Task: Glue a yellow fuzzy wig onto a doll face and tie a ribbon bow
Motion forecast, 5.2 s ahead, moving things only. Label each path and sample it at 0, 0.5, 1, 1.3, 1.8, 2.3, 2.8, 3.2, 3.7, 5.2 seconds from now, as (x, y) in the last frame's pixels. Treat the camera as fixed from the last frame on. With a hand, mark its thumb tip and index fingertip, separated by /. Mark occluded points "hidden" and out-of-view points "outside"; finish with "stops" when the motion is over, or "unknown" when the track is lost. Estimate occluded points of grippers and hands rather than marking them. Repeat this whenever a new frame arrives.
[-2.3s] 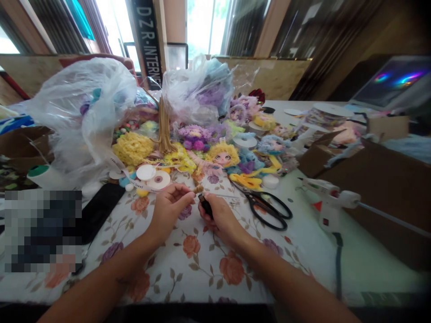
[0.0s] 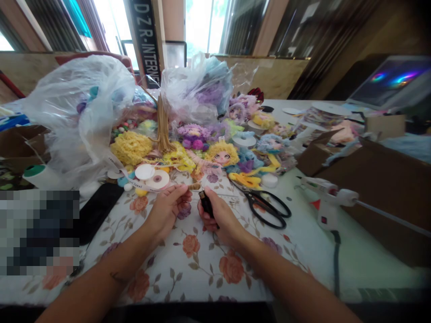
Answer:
black lighter: (206, 204) (214, 191) (207, 205) (206, 205) (207, 205) (207, 204) (208, 204) (208, 202) (210, 202) (216, 180)
small gold ribbon piece: (195, 188) (198, 191) (195, 188) (196, 188) (197, 189) (192, 190) (195, 190) (195, 190) (196, 190) (197, 196)
left hand: (188, 186)/(188, 190) (197, 194)/(191, 189) (191, 191)/(187, 190) (192, 192)/(187, 190) (193, 191)/(188, 191) (190, 186)/(188, 189) (193, 188)/(189, 191) (191, 188)/(188, 190) (189, 188)/(188, 190) (195, 197)/(192, 191)
right hand: (205, 187)/(202, 210) (201, 191)/(206, 193) (205, 191)/(205, 212) (204, 193)/(204, 212) (204, 192)/(204, 210) (205, 187)/(203, 210) (206, 191)/(206, 210) (205, 186)/(204, 208) (207, 188)/(205, 208) (200, 201)/(199, 189)

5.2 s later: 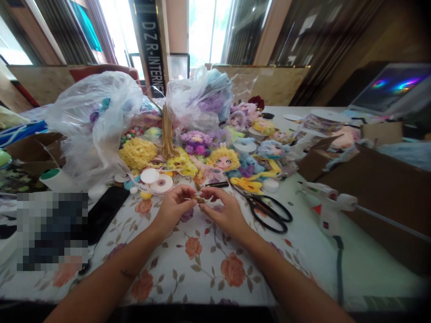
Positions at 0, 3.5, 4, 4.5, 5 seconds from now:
small gold ribbon piece: (199, 199) (202, 206) stops
right hand: (202, 204)/(201, 192) (206, 211)/(206, 209) (206, 210)/(206, 208) (207, 210)/(209, 206) (206, 208)/(209, 203)

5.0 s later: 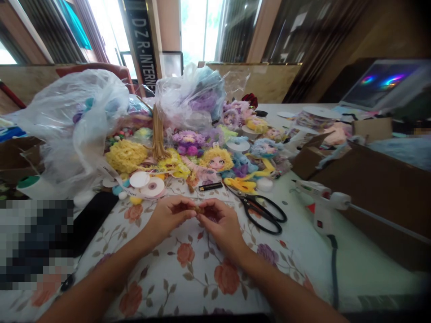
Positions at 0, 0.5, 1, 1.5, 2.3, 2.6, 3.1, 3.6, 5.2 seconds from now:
black-handled scissors: (257, 207) (257, 207) (257, 207) (257, 207) (253, 206) (274, 198) (200, 215) (197, 218) (193, 224)
small gold ribbon piece: (197, 209) (192, 216) (192, 210) (192, 209) (187, 202) (187, 203) (181, 195) (186, 202) (186, 205)
left hand: (197, 212)/(194, 205) (192, 218)/(192, 214) (189, 205)/(193, 205) (190, 204)/(195, 205) (189, 203)/(187, 198) (188, 203)/(187, 198) (180, 194)/(181, 192) (184, 200)/(185, 197) (185, 207)/(193, 205)
right hand: (197, 213)/(200, 207) (196, 219)/(191, 215) (195, 211)/(193, 207) (194, 213)/(195, 209) (253, 209)/(261, 211) (276, 201)/(282, 195) (194, 210)/(203, 233) (190, 219)/(201, 238) (183, 227)/(183, 236)

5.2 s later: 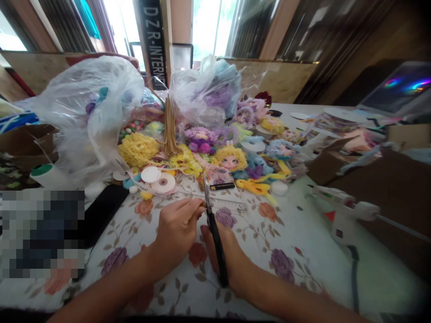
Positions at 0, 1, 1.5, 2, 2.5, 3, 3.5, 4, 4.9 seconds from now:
black-handled scissors: (213, 226) (261, 204) (264, 201) stops
small gold ribbon piece: (203, 187) (203, 187) (203, 187) (203, 187) (203, 187) (203, 187) (203, 187) (203, 187) (200, 201)
left hand: (202, 207)/(210, 206) (205, 205)/(204, 199) (206, 209)/(207, 203) (205, 212)/(210, 207) (207, 209)/(209, 201) (206, 210)/(206, 206) (207, 210)/(206, 205) (200, 200)/(198, 198) (201, 203)/(201, 197)
right hand: (200, 228)/(199, 237) (264, 210)/(269, 209) (209, 206)/(207, 204) (210, 211)/(211, 209) (211, 207)/(213, 209) (211, 209)/(209, 208) (210, 210)/(213, 210) (212, 202)/(211, 199) (207, 207)/(207, 203)

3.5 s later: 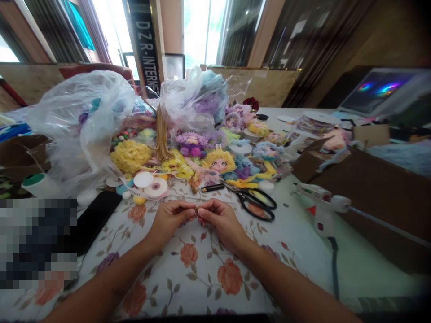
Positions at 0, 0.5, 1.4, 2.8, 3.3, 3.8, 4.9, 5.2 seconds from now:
small gold ribbon piece: (197, 209) (197, 203) (194, 203) (196, 204) (198, 200) (197, 209) (196, 206) (197, 212)
small gold ribbon piece: (194, 189) (194, 189) (190, 203) (192, 203) (180, 187) hidden hidden hidden
left hand: (196, 210)/(196, 206) (189, 201)/(188, 200) (190, 204)/(191, 199) (192, 207)/(193, 200) (183, 192)/(182, 184) (194, 208)/(196, 206) (191, 206)/(194, 205) (192, 212)/(197, 211)
right hand: (198, 210)/(202, 210) (200, 202)/(200, 199) (196, 207)/(196, 203) (195, 210)/(196, 205) (199, 204)/(199, 200) (200, 207)/(202, 208) (199, 208)/(202, 205) (199, 211)/(202, 210)

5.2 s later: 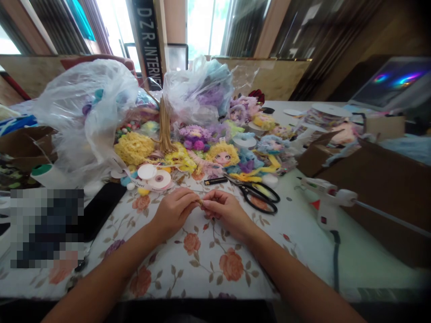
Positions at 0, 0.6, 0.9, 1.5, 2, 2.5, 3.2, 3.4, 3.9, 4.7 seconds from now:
small gold ribbon piece: (200, 203) (198, 202) (198, 195) (199, 199) (198, 199) (199, 201) (208, 189) (209, 189) (203, 196) (202, 196)
small gold ribbon piece: hidden hidden hidden hidden hidden hidden (185, 179) (192, 188) (198, 195) (198, 196)
left hand: (196, 203)/(200, 203) (196, 203)/(196, 209) (193, 194)/(196, 193) (194, 197)/(195, 199) (194, 197)/(194, 197) (197, 201)/(199, 200) (186, 184)/(190, 180) (195, 192)/(195, 185) (198, 199)/(199, 191) (198, 198)/(198, 195)
right hand: (203, 202)/(205, 202) (203, 210)/(201, 217) (201, 202)/(202, 196) (201, 201)/(202, 199) (200, 202)/(200, 199) (201, 202)/(203, 203) (210, 193)/(208, 193) (211, 194)/(209, 191) (204, 198)/(200, 195) (204, 200)/(200, 195)

